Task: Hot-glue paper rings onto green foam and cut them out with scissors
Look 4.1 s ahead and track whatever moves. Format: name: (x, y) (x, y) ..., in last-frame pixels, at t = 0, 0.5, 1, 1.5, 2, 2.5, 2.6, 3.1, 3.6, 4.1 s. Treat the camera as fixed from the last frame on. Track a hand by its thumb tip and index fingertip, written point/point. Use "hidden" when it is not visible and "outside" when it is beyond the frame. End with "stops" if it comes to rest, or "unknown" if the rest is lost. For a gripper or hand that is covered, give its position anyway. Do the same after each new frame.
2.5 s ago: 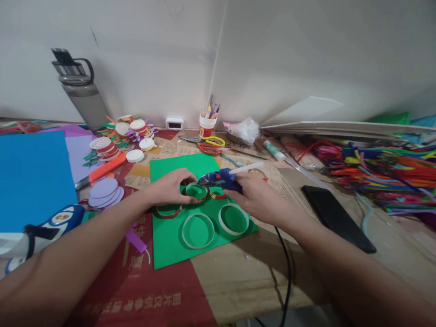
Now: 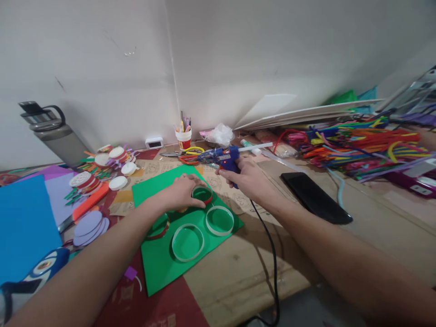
blue hot glue gun: (225, 159) (226, 158) (224, 161) (219, 169) (206, 182) (204, 187) (204, 187) (203, 189) (203, 191) (202, 193)
left hand: (206, 206)/(208, 189) (206, 207)/(208, 188) (188, 208)/(183, 189) (184, 211)/(182, 194) (186, 211)/(179, 196) stops
right hand: (220, 170)/(224, 168) (220, 169)/(225, 168) (217, 173)/(223, 172) (211, 181)/(213, 177) (206, 195)/(206, 190) (206, 197)/(213, 198) (206, 198)/(212, 198) (206, 199)/(211, 201) (206, 201)/(208, 202) (204, 202)/(206, 202)

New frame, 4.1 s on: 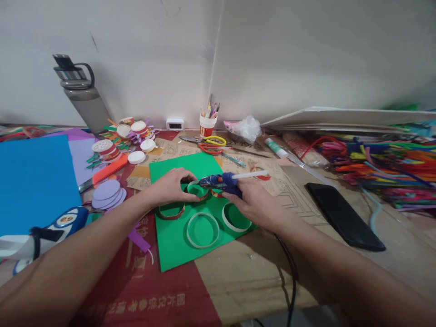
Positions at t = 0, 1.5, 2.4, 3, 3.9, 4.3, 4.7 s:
blue hot glue gun: (222, 183) (215, 184) (213, 185) (212, 185) (216, 184) stops
right hand: (224, 192)/(225, 192) (218, 191)/(215, 188) (218, 191)/(215, 188) (216, 193)/(212, 189) (223, 191)/(220, 190) stops

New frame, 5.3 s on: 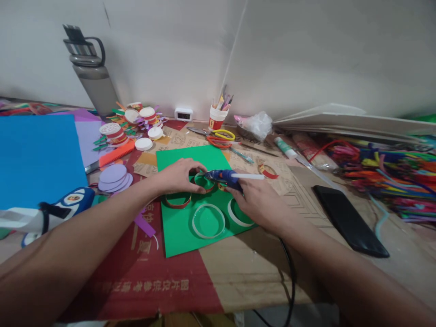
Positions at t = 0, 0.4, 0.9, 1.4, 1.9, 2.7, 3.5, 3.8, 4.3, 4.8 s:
right hand: (229, 185)/(224, 180) (231, 186)/(229, 184) (234, 189)/(228, 189) (235, 188)/(228, 188) (231, 187)/(223, 188) (234, 186)/(231, 184) (228, 185)/(227, 183) (233, 184)/(232, 182) stops

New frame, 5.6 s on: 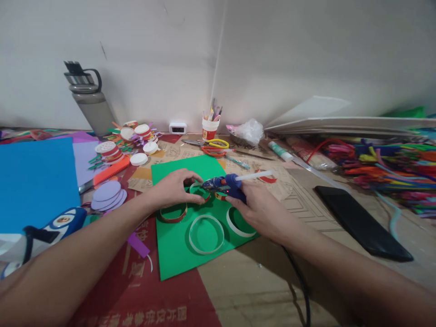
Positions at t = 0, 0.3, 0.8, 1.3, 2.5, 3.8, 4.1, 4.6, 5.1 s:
blue hot glue gun: (225, 184) (223, 185) (223, 185) (219, 184) stops
right hand: (228, 193)/(226, 192) (225, 193)/(223, 191) (227, 193)/(226, 191) (222, 193)/(224, 195) (218, 195)/(219, 195) (218, 193)/(220, 194) (217, 195)/(220, 196) (220, 193)/(220, 192) (221, 195)/(221, 194)

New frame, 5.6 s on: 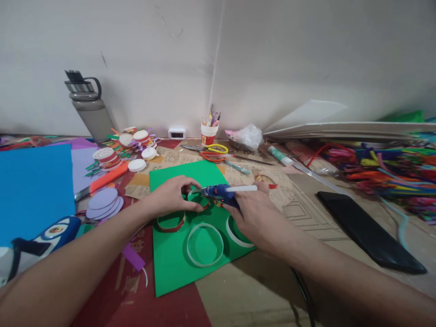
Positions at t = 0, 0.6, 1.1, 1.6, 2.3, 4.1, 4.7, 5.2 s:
blue hot glue gun: (221, 193) (223, 192) (221, 195) (228, 188) (236, 177) (251, 165) (261, 164) (273, 155)
green foam sheet: (198, 219) (198, 219) (198, 219) (198, 219) (195, 217) (203, 226) (195, 208) (184, 198)
red and gold paper ring: (198, 201) (197, 200) (198, 202) (198, 201) (198, 201) (206, 205) (207, 204) (197, 192)
left hand: (204, 209)/(201, 190) (203, 209)/(201, 190) (204, 209)/(201, 190) (202, 196)/(198, 185) (183, 182)/(177, 167) (199, 171)/(190, 164) (185, 162)/(179, 157) (156, 161)/(145, 165)
right hand: (225, 201)/(225, 204) (228, 202)/(227, 201) (227, 202)/(227, 206) (233, 198)/(233, 196) (234, 190)/(233, 185) (244, 174)/(241, 178) (249, 171)/(248, 175) (259, 162)/(258, 166)

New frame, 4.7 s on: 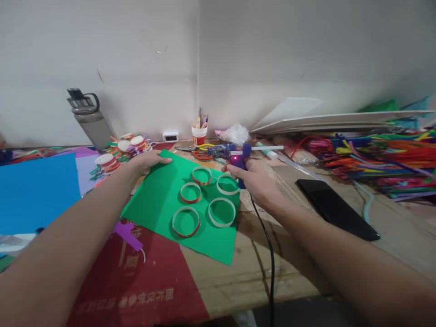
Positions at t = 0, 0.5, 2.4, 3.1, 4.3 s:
blue hot glue gun: (236, 158) (246, 150) (250, 147) (248, 149) (232, 168)
green foam sheet: (187, 202) (179, 195) (179, 205) (186, 203) (188, 206)
red and gold paper ring: (191, 193) (185, 186) (188, 188) (189, 187) (181, 179)
left hand: (176, 162)/(171, 158) (152, 163)/(142, 168) (164, 180)/(154, 180) (159, 199)/(140, 198) (162, 159)/(164, 165)
right hand: (226, 164)/(228, 168) (234, 157)/(236, 160) (237, 153)/(241, 156) (236, 155)/(238, 158) (221, 171)/(225, 174)

